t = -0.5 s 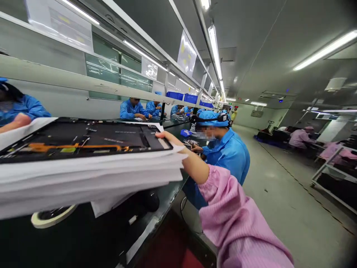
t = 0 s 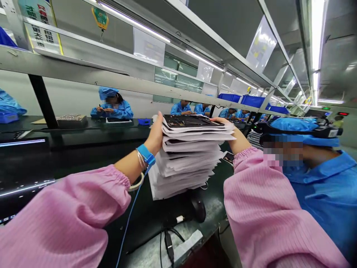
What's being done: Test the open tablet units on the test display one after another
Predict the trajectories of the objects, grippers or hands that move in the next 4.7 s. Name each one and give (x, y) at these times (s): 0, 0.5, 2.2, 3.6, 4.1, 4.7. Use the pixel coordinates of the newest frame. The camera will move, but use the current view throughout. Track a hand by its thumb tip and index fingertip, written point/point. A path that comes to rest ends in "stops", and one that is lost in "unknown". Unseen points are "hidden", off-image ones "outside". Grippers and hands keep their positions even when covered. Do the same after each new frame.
short stack of tablets with white sheets: (195, 132) (155, 141) stops
open tablet unit on white sheet: (191, 121) (189, 132) (156, 193) outside stops
right hand: (213, 124)/(213, 121) (236, 118)/(229, 123) (170, 176)/(164, 167) outside outside outside

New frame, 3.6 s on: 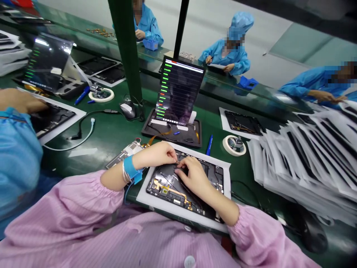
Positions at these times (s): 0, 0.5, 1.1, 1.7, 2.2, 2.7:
orange flex test cable: (146, 146) (145, 147) (146, 148) (166, 161) (160, 160) (160, 160)
left hand: (175, 161)/(177, 163) (173, 167)/(175, 169) (177, 169)/(176, 170) (177, 120)/(180, 108) (215, 163)/(210, 163) (214, 168)/(210, 163)
right hand: (177, 170)/(178, 169) (179, 168)/(180, 170) (181, 169)/(181, 170) (183, 166)/(182, 168) (202, 188)/(196, 179) (236, 194)/(238, 199)

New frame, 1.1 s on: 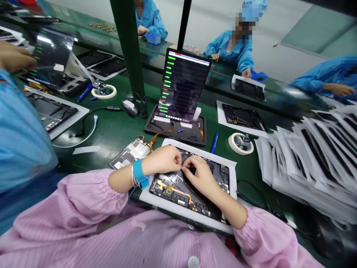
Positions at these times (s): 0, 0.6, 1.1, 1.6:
black USB cable: (282, 217) (282, 217) (282, 217) (301, 231)
orange flex test cable: (148, 146) (170, 160) (163, 159) (163, 159)
left hand: (181, 168)/(180, 169) (181, 118)/(184, 105) (221, 163)/(216, 162) (219, 168)/(215, 163)
right hand: (184, 168)/(185, 169) (187, 165)/(186, 167) (207, 188)/(200, 180) (242, 196)/(245, 201)

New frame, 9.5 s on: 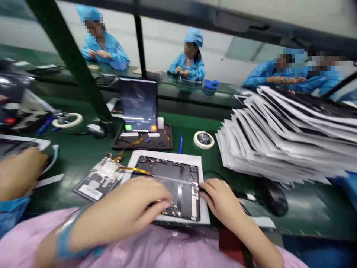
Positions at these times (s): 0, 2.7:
black USB cable: (243, 195) (224, 191)
black computer mouse: (274, 197) (256, 188)
left hand: (175, 194)/(174, 196) (188, 162)/(181, 163)
right hand: (206, 193)/(202, 190) (245, 184)/(241, 174)

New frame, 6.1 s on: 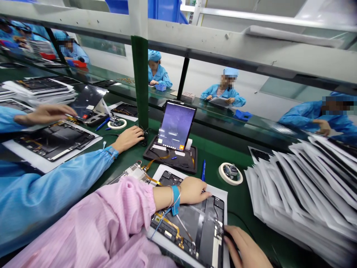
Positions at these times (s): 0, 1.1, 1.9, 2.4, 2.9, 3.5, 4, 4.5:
black USB cable: hidden hidden hidden hidden hidden (255, 230) outside outside
left hand: (212, 195)/(203, 193) (164, 140)/(158, 136) (183, 148)/(173, 132) (186, 149)/(177, 133) (187, 149)/(180, 134) (201, 160)/(199, 148) (205, 194)/(197, 188) (209, 189)/(192, 189)
right hand: (226, 237)/(221, 230) (228, 210)/(226, 203) unknown

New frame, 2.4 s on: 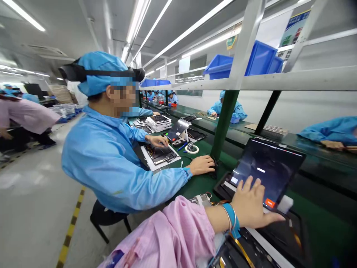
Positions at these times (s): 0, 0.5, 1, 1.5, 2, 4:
left hand: (288, 218)/(266, 186) (289, 220)/(271, 189) (336, 264)/(322, 232) outside outside outside

